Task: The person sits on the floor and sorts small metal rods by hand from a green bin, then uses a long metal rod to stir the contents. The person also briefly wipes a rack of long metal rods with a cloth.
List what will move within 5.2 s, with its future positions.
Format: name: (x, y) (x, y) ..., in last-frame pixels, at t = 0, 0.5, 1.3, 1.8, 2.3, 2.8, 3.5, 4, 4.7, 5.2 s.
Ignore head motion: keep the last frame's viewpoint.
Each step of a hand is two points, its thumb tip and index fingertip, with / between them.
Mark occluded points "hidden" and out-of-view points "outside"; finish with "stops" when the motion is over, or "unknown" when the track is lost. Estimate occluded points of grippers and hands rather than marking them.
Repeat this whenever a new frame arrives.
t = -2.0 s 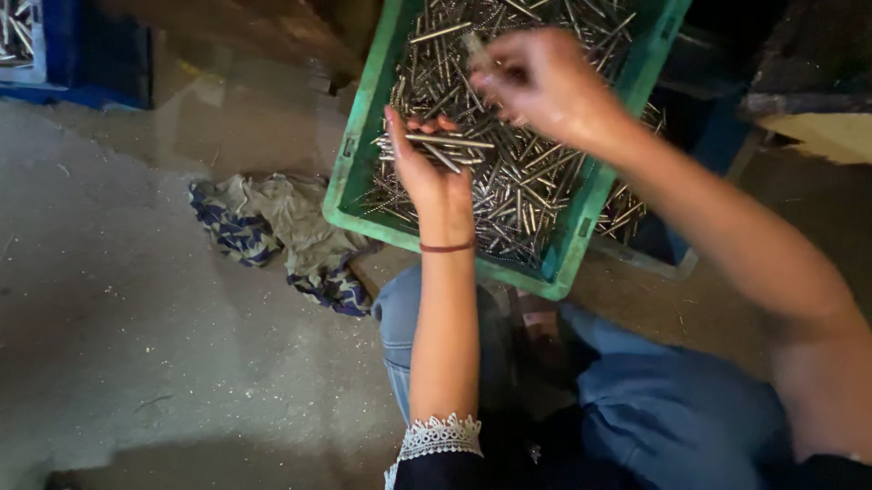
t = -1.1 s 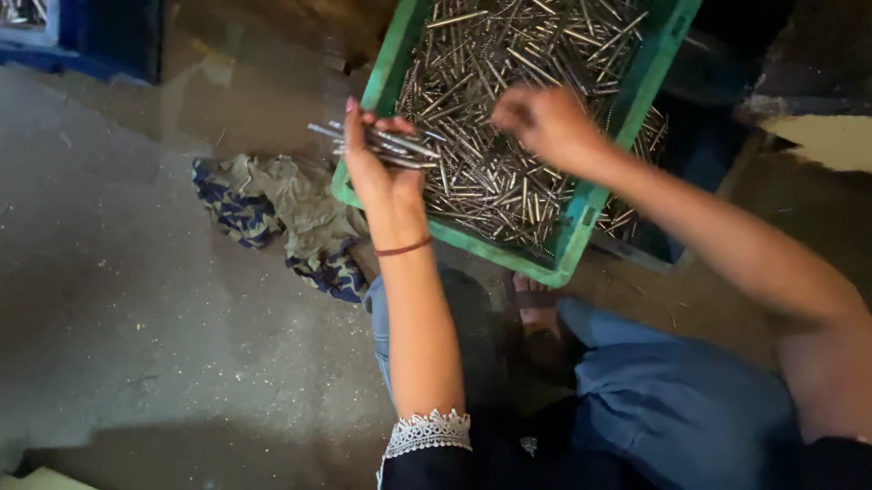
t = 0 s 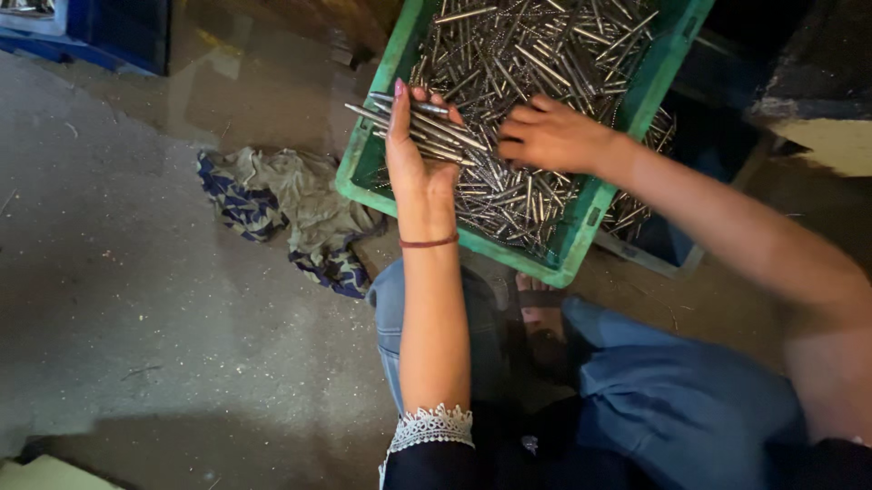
bunch of small metal rods: (420, 131) (420, 134) (461, 137) (452, 136) (453, 137) (466, 136) (465, 137) (504, 132) (486, 130) (512, 127)
left hand: (399, 90)/(404, 89) (399, 95)/(406, 99) (455, 92)/(461, 91) (444, 97)/(441, 102) (445, 99)/(442, 102) (461, 98)/(459, 97) (460, 100)/(460, 100) (476, 85)/(500, 86) (482, 92)/(477, 90) (523, 103)/(510, 77)
right hand: (512, 170)/(504, 153) (524, 107)/(529, 92) unknown

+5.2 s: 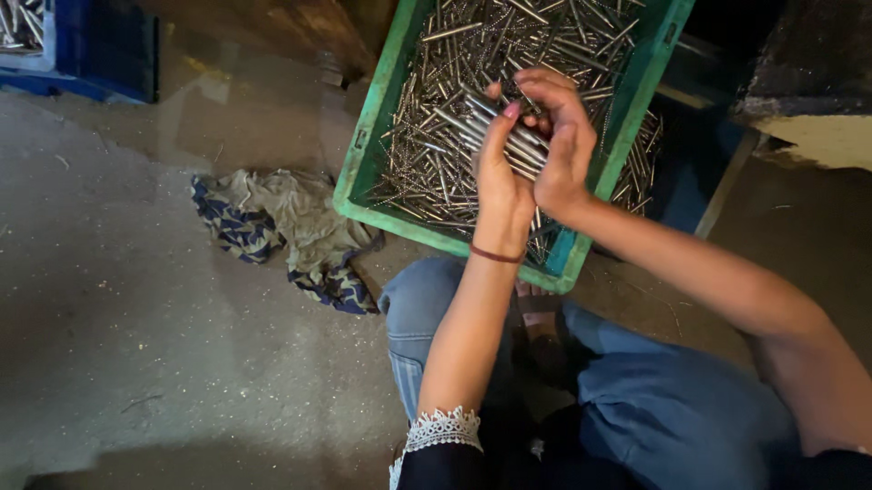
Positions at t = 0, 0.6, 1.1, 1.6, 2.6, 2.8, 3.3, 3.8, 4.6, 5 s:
bunch of small metal rods: (504, 136) (535, 149) (516, 146) (531, 144) hidden hidden hidden hidden hidden hidden
bunch of small metal rods: hidden hidden hidden hidden hidden hidden hidden (470, 140) (468, 142) (478, 160)
left hand: (512, 112)/(498, 87) (566, 141)/(562, 134) (532, 117)/(524, 116) (522, 115)/(544, 92) (338, 131)/(351, 129) (349, 125)/(362, 126) (420, 109)/(432, 109) (418, 114)/(454, 114) (440, 110)/(452, 105) (437, 117)/(468, 123)
right hand: (573, 117)/(528, 85) (565, 57)/(491, 103) (556, 68)/(520, 85) (534, 116)/(521, 130) (627, 27)/(628, 17) (571, 67)/(570, 66) (563, 30)/(569, 54) (500, 114)/(491, 102) (522, 30)/(525, 12) (517, 21)/(527, 14)

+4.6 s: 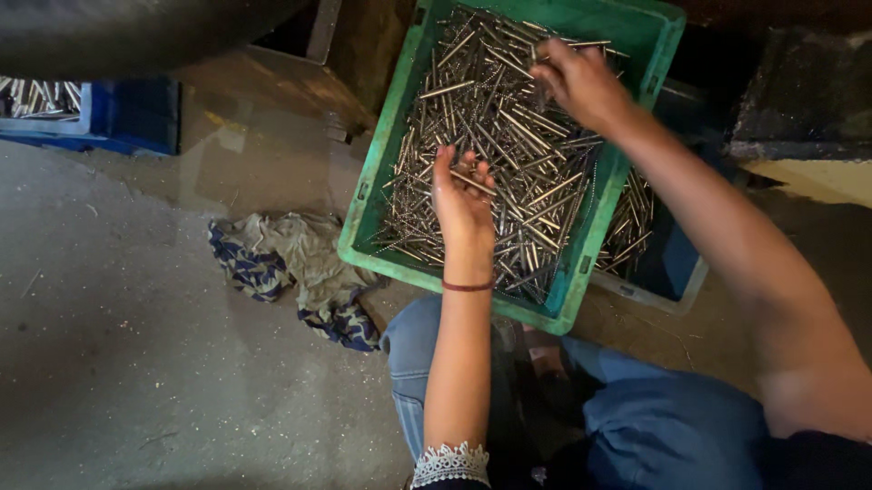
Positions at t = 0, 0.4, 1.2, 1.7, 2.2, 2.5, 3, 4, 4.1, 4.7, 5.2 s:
bunch of small metal rods: (469, 181) (480, 197) (468, 191) (477, 188) (477, 180) (480, 188) (477, 182) (479, 181) (477, 172) (450, 181) (447, 180)
left hand: (441, 153)/(453, 147) (439, 158)/(468, 162) (413, 162)/(453, 161) (438, 159)/(455, 164) (452, 154)/(453, 136) (437, 149)/(461, 149) (459, 144)/(455, 142) (429, 151)/(460, 150) (426, 157)/(467, 150) (399, 147)/(430, 157) (386, 159)/(434, 155)
right hand: (516, 77)/(518, 60) (513, 67)/(521, 60) (510, 105)/(512, 99) (521, 95)/(508, 75) outside (516, 81)/(529, 86) (537, 79)/(535, 87) (547, 125)/(569, 132) (514, 154)/(525, 142) (535, 176)/(554, 161) (488, 158)/(505, 138)

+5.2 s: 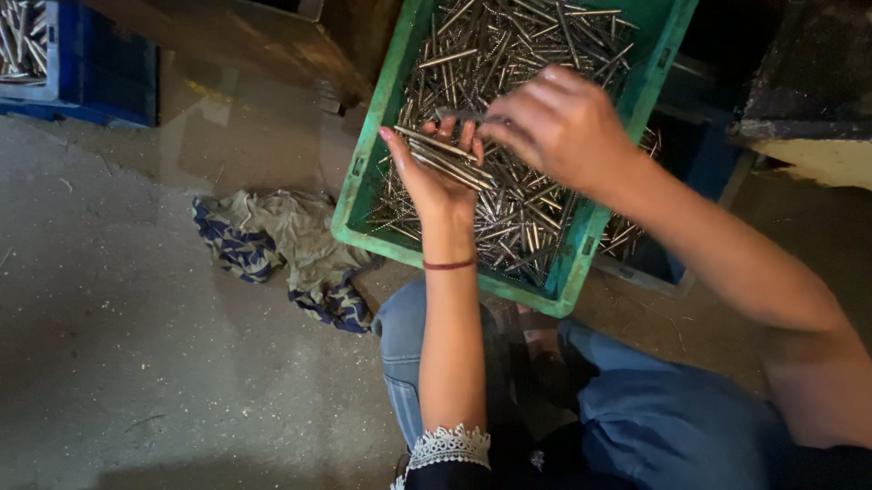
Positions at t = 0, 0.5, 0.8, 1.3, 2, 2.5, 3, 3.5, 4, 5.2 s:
bunch of small metal rods: (444, 158) (424, 172) (425, 171) (428, 169) (424, 169) (427, 171) (442, 168) (460, 160) (442, 166) (432, 166)
left hand: (380, 135)/(431, 131) (378, 138)/(397, 144) (382, 137)/(397, 145) (395, 136)/(404, 143) (391, 141)/(402, 146) (392, 140)/(404, 151) (415, 136)/(425, 145) (412, 127)/(444, 137) (418, 134)/(427, 128) (386, 128)/(411, 137)
right hand: (489, 135)/(506, 114) (493, 156)/(487, 150) (491, 190)/(495, 153) (519, 87)/(528, 73) (533, 79)/(535, 39) (526, 149)/(537, 127) (485, 133)/(501, 123) (463, 92)/(481, 85) (501, 130)/(516, 125) (476, 112)/(496, 93)

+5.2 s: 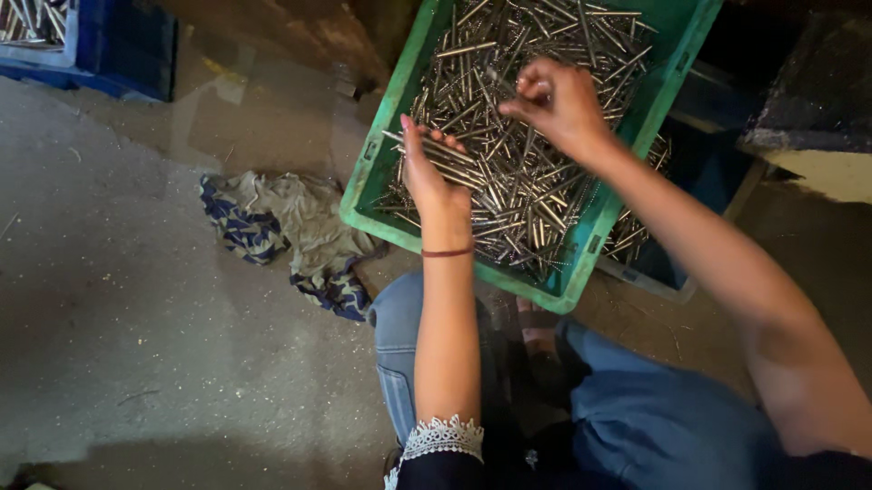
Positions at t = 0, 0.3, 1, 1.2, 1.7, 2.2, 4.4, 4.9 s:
left hand: (398, 118)/(422, 129) (440, 111)/(444, 111) (435, 122)/(437, 131) (440, 125)/(439, 128) (427, 115)/(435, 118) (415, 120)/(417, 125) (413, 111)/(433, 99) (452, 108)/(375, 93)
right hand: (489, 107)/(510, 90) (473, 120)/(472, 108) (549, 148)/(533, 132) (549, 140)/(549, 127) (488, 129)/(488, 120) (507, 160)/(506, 142) (547, 3)/outside (497, 54)/(478, 38)

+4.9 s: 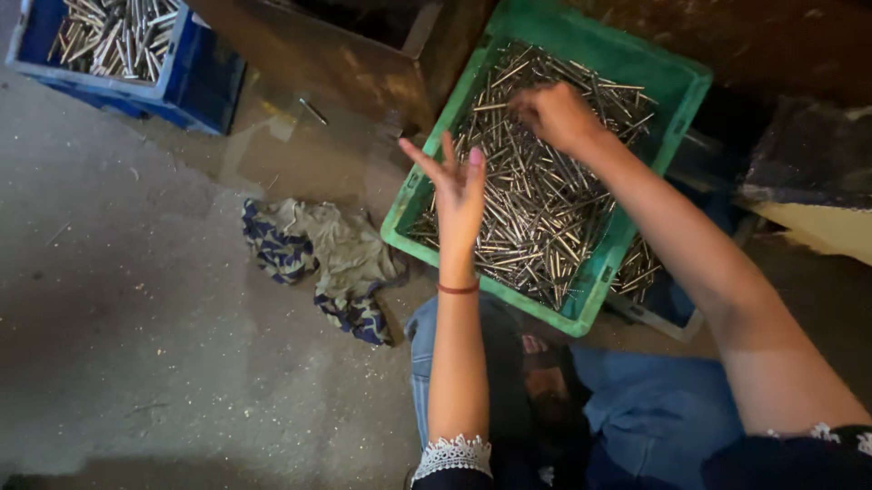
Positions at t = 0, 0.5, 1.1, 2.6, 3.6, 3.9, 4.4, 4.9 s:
bunch of small metal rods: hidden hidden (461, 183) (480, 195) (470, 193) (470, 195) (467, 194) (481, 194)
left hand: (478, 154)/(410, 138) (447, 156)/(459, 146) (434, 153)/(456, 158) (446, 164)/(479, 176) (439, 150)/(457, 164) (445, 143)/(462, 165) (440, 148)/(460, 176) (448, 151)/(474, 161)
right hand: (517, 114)/(501, 100) (511, 128)/(510, 118) (525, 101)/(522, 95) (523, 90)/(497, 84) (530, 62)/(520, 75) (481, 137)/(485, 132) (519, 142)/(539, 131) (528, 150)/(526, 151)

